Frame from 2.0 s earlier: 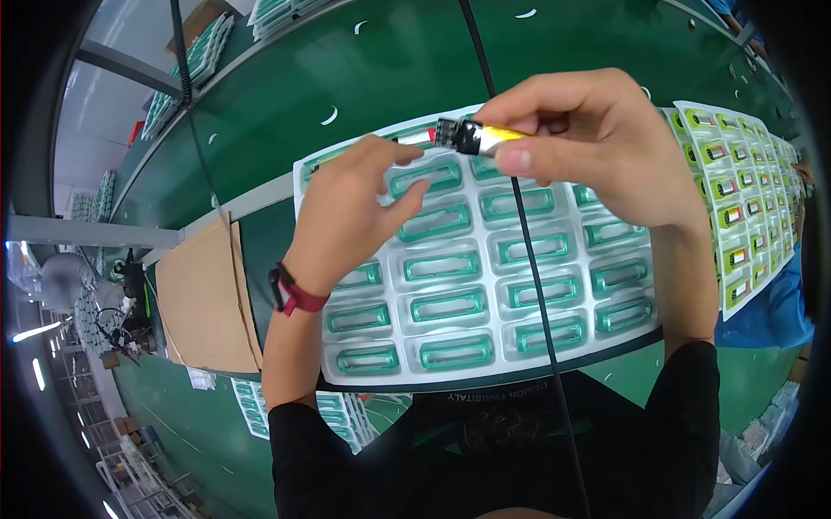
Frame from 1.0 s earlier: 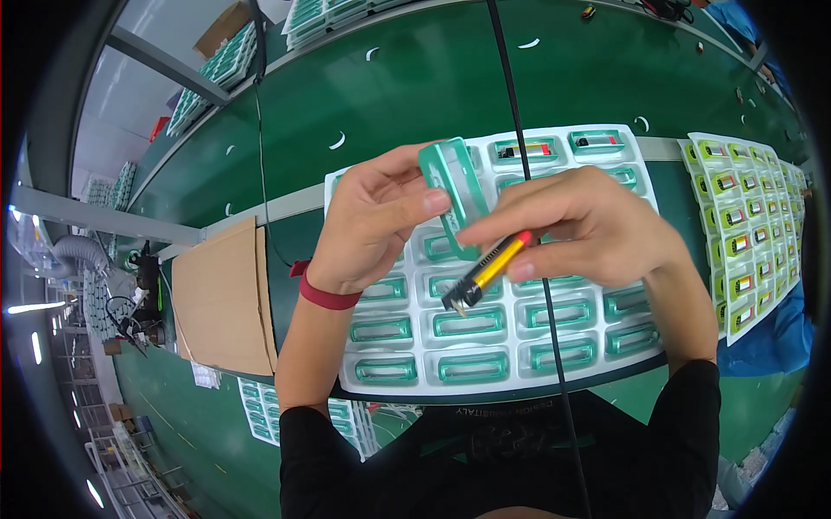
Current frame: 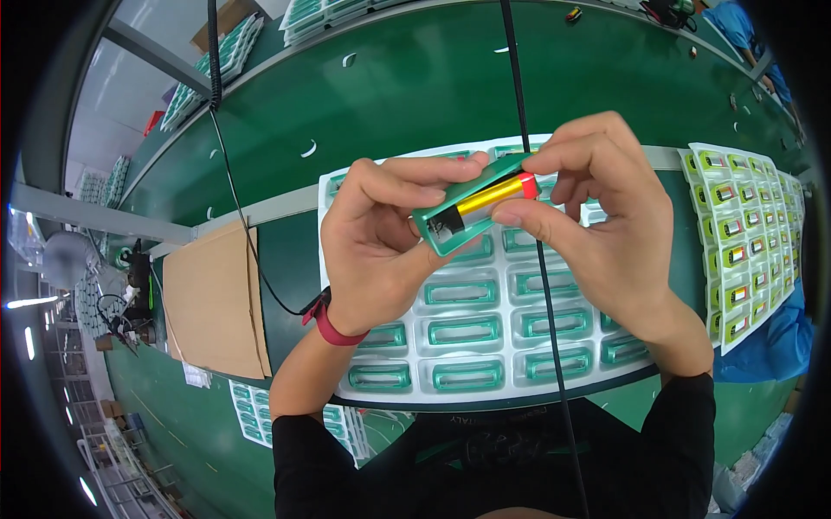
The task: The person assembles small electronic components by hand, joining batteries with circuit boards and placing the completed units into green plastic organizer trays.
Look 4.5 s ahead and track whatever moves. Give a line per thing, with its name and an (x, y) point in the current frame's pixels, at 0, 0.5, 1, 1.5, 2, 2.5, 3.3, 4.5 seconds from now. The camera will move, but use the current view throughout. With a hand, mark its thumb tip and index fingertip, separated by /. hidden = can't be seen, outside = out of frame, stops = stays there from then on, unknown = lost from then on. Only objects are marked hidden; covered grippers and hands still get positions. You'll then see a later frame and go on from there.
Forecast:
battery with circuit board: (483, 202) (497, 202) (464, 256) (467, 212) (464, 259) (448, 220) (436, 195) (444, 207)
green plastic casing: (474, 202) (486, 189) (467, 261) (477, 240) (465, 279) (480, 232) (436, 197) (443, 211)
left hand: (473, 239)/(430, 200) (465, 247)/(436, 188) (434, 249)/(403, 223) (422, 235)/(421, 203) (431, 263)/(407, 255) (428, 242)/(396, 204) (421, 196)/(417, 184) (435, 226)/(434, 214)
right hand: (518, 211)/(538, 175) (495, 220)/(524, 154) (528, 281)/(536, 301) (523, 254)/(528, 199) (538, 251)/(533, 237) (540, 224)/(549, 171) (588, 103)/(586, 95) (683, 73)/(687, 72)

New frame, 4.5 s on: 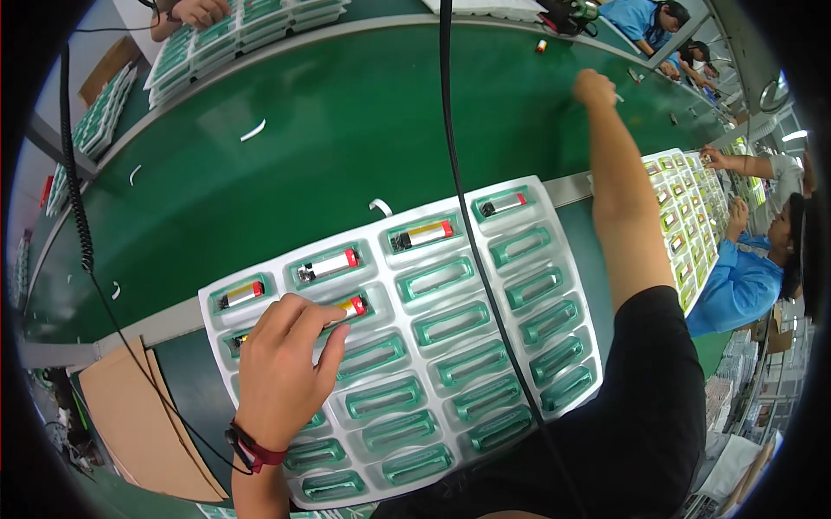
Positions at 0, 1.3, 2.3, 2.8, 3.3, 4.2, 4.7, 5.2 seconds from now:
battery with circuit board: hidden (582, 42) (479, 365) (443, 361) (413, 361) (466, 365) (453, 381) (419, 351)
green plastic casing: (435, 279) (386, 295) (352, 444) (370, 424) (287, 424) (304, 374) (284, 375) (376, 354)
left hand: (336, 333)/(331, 322) (382, 311)/(368, 284) (389, 406)/(387, 400) (371, 380)/(373, 384) (360, 384)/(337, 393) (340, 381)/(301, 336) (227, 415)/(262, 252) (365, 369)/(324, 356)
right hand: (581, 82)/(585, 79) (587, 47)/(567, 34) (477, 394)/(462, 341) (457, 394)/(431, 350) (444, 375)/(411, 352) (500, 375)/(468, 329) (491, 381)/(457, 332) (455, 361)/(447, 300)

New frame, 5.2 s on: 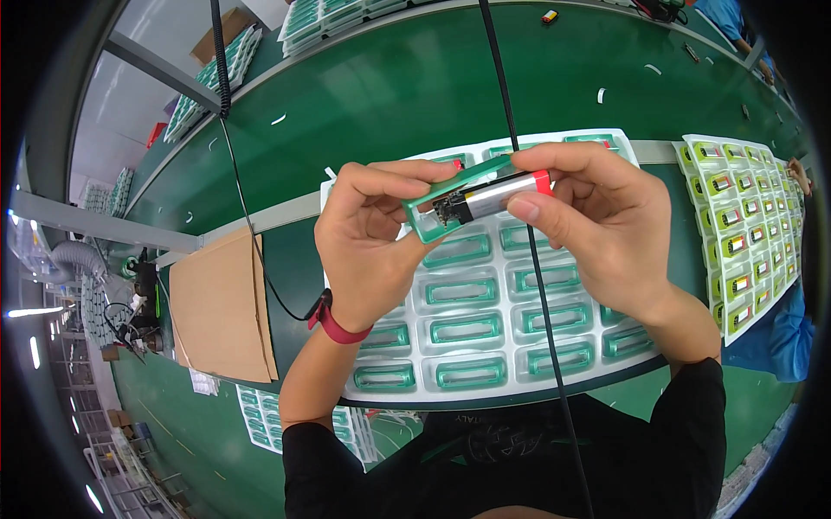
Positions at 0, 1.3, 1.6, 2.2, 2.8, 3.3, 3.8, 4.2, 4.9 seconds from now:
battery with circuit board: (491, 197) hidden hidden (453, 191) (503, 155) (540, 131) (545, 185) (530, 198) (530, 198)
green plastic casing: (458, 197) (475, 189) (470, 197) (466, 214) (472, 194) (539, 130) (545, 187) (530, 200) (530, 200)
battery with circuit board: hidden (738, 106) (738, 106) (738, 106) (738, 106) (738, 106) (738, 106) (738, 106) (711, 102)
left hand: (448, 225)/(419, 187) (444, 218)/(434, 168) (448, 219)/(438, 180) (434, 205)/(404, 167) (442, 204)/(424, 172) (419, 209)/(419, 186) (401, 203)/(405, 186) (390, 210)/(395, 192) (463, 282)/(477, 248)
right hand: (518, 210)/(516, 161) (491, 208)/(501, 161) (495, 210)/(496, 172) (519, 220)/(510, 185) (500, 214)/(515, 180) (577, 119)/(570, 120) (573, 165)/(571, 166) (575, 148)/(578, 139) (712, 105)/(711, 100)

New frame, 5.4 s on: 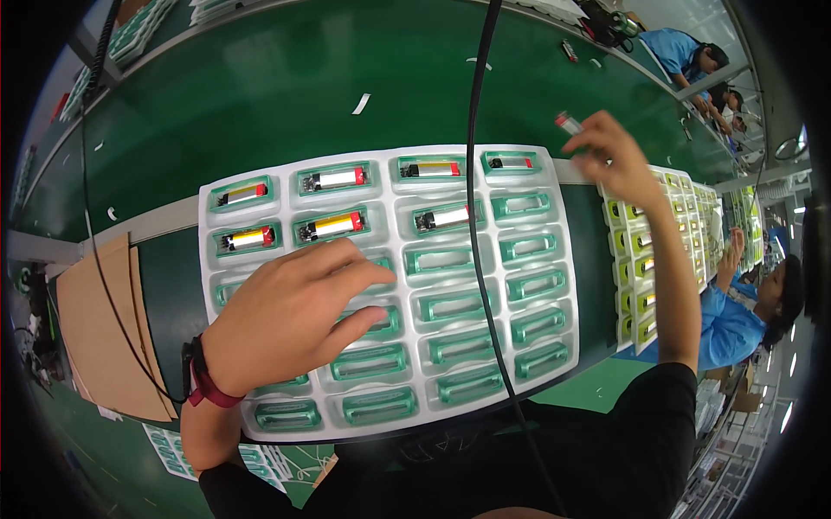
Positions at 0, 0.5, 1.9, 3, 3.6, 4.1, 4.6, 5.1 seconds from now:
battery with circuit board: (571, 126) (530, 181) (549, 504) outside outside (378, 436) (459, 411) (459, 389)
green plastic casing: (521, 205) (537, 218) hidden (324, 325) (325, 247) (327, 251) (351, 245) (400, 249)
left hand: (369, 320)/(380, 283) (389, 341)/(408, 263) (359, 319)/(391, 317) (368, 339)/(359, 322) (357, 275)/(352, 223) (364, 263)/(335, 164) (322, 310)/(313, 187) (387, 301)/(365, 226)
right hand: (577, 160)/(569, 149) (547, 236)/(547, 224) (436, 290)/(410, 315) (414, 343)/(367, 327) (449, 240)/(416, 240) (423, 359)/(382, 320) (461, 336)/(430, 275) (459, 277)/(449, 235)

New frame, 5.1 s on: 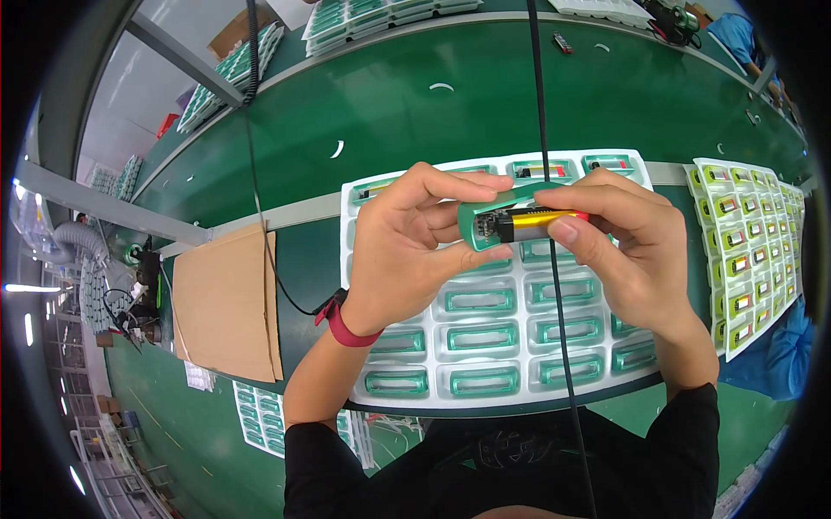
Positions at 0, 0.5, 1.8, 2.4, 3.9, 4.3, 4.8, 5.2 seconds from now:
battery with circuit board: (530, 223) (510, 213) hidden hidden hidden hidden (573, 221) (598, 211)
green plastic casing: (510, 215) (498, 210) (468, 229) (439, 226) (492, 203) (498, 220) (578, 208) (633, 198)
left hand: (500, 259)/(484, 194) (495, 253)/(472, 202) (454, 240)/(458, 201) (412, 222)/(399, 173) (462, 221)/(445, 178) (466, 226)/(443, 186) (479, 243)/(464, 192) (410, 207)/(406, 195)
right hand: (553, 232)/(544, 200) (529, 229)/(550, 189) (526, 248)/(540, 220) (529, 243)/(539, 212) (527, 228)/(548, 195) (545, 236)/(557, 199) (610, 215)/(613, 185) (652, 206)/(642, 184)

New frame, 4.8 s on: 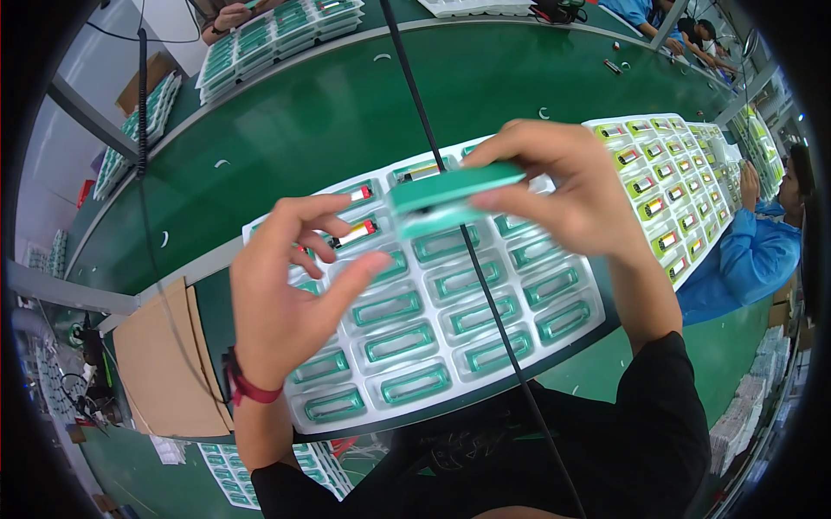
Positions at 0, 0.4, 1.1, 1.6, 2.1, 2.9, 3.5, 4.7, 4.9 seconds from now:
battery with circuit board: (448, 210) (482, 196) (512, 184) (505, 184) stops
green plastic casing: (452, 197) (524, 176) (512, 187) (505, 186) stops
battery with circuit board: (612, 66) (612, 66) (612, 66) (612, 66) (592, 63) (515, 47) (404, 243) (394, 252) (396, 262)
left hand: (360, 254)/(333, 209) (285, 235)/(279, 224) (295, 245)/(291, 236) (296, 251)/(292, 246) (334, 291)/(334, 276) (313, 260)/(312, 249) (346, 289)/(350, 263) (391, 290)/(369, 278) (381, 289)/(363, 292)
right hand: (481, 194)/(479, 166) (545, 178)/(530, 160) (544, 167)/(539, 155) (526, 187)/(514, 171) (605, 79)/(600, 76) (535, 39)/(515, 46) (459, 233)/(430, 219) (425, 257)/(398, 274) (416, 270)/(397, 287)

